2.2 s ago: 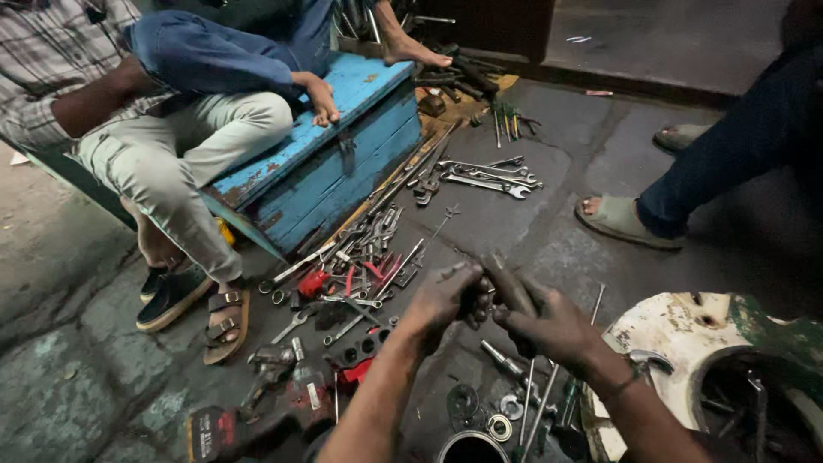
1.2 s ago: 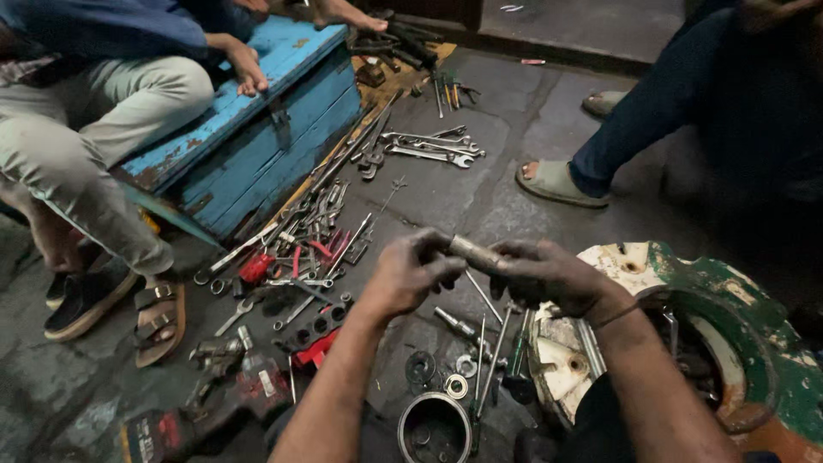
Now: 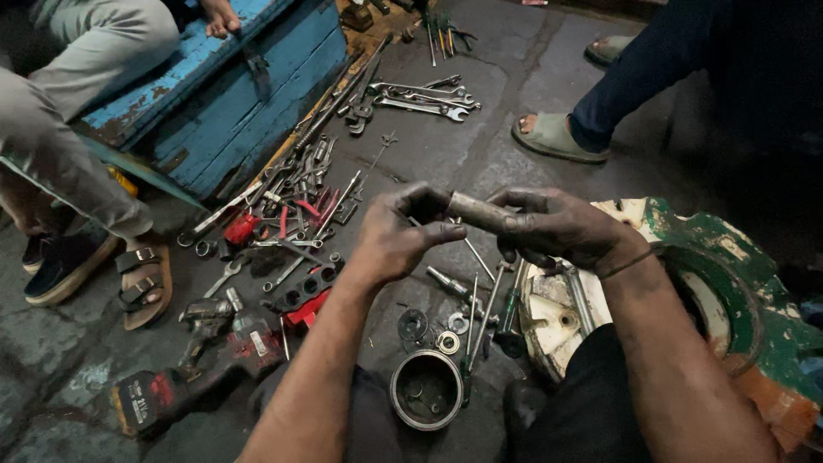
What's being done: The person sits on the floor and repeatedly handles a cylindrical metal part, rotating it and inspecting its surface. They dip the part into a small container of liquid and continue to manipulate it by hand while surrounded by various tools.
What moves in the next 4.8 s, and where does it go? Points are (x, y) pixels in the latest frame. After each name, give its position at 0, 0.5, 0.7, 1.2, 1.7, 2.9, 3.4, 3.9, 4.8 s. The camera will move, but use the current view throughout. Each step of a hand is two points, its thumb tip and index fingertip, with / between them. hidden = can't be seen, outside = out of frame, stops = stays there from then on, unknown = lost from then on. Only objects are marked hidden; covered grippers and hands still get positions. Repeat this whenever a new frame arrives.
cylindrical metal pin: (489, 216) (486, 217) (487, 215) (492, 203) (486, 191) (447, 195) (449, 207) (472, 205) (482, 216)
left hand: (465, 235)/(454, 211) (462, 230)/(455, 206) (453, 213)/(440, 195) (441, 199)/(417, 188) (437, 202)/(418, 188) (399, 169)/(397, 170) (393, 174)/(401, 206) (412, 170)/(417, 197) (431, 184)/(445, 212)
right hand: (510, 224)/(486, 215) (511, 224)/(481, 219) (514, 219)/(477, 210) (544, 181)/(486, 182) (551, 181)/(490, 176) (500, 189)/(486, 197) (493, 197)/(491, 196) (525, 180)/(522, 205) (539, 191)/(532, 203)

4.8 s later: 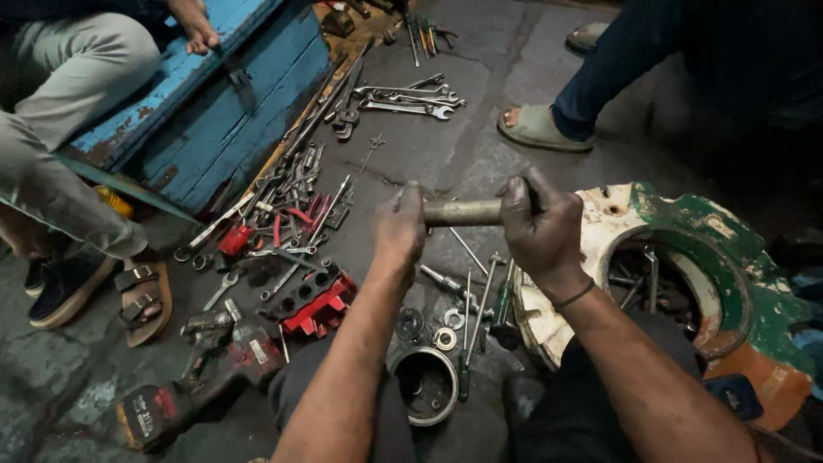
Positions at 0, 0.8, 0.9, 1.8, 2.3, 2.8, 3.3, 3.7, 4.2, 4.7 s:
cylindrical metal pin: (463, 212) (451, 213) (454, 212) (439, 205) (430, 221) (432, 224) (438, 227) (426, 217) (436, 212) (433, 198)
left hand: (413, 184)/(429, 211) (407, 186)/(419, 200) (407, 184)/(416, 202) (379, 189)/(391, 208) (413, 205)/(440, 222) (401, 208)/(412, 222) (425, 212)/(445, 234) (394, 196)/(408, 215) (403, 193)/(417, 205) (374, 180)/(392, 196)
right hand: (513, 184)/(509, 197) (487, 188)/(494, 209) (492, 188)/(488, 208) (501, 189)/(472, 182) (469, 239)/(435, 196) (457, 215)/(449, 205) (473, 226)/(441, 207) (464, 218)/(441, 202) (485, 230)/(447, 195) (489, 181)/(465, 186)

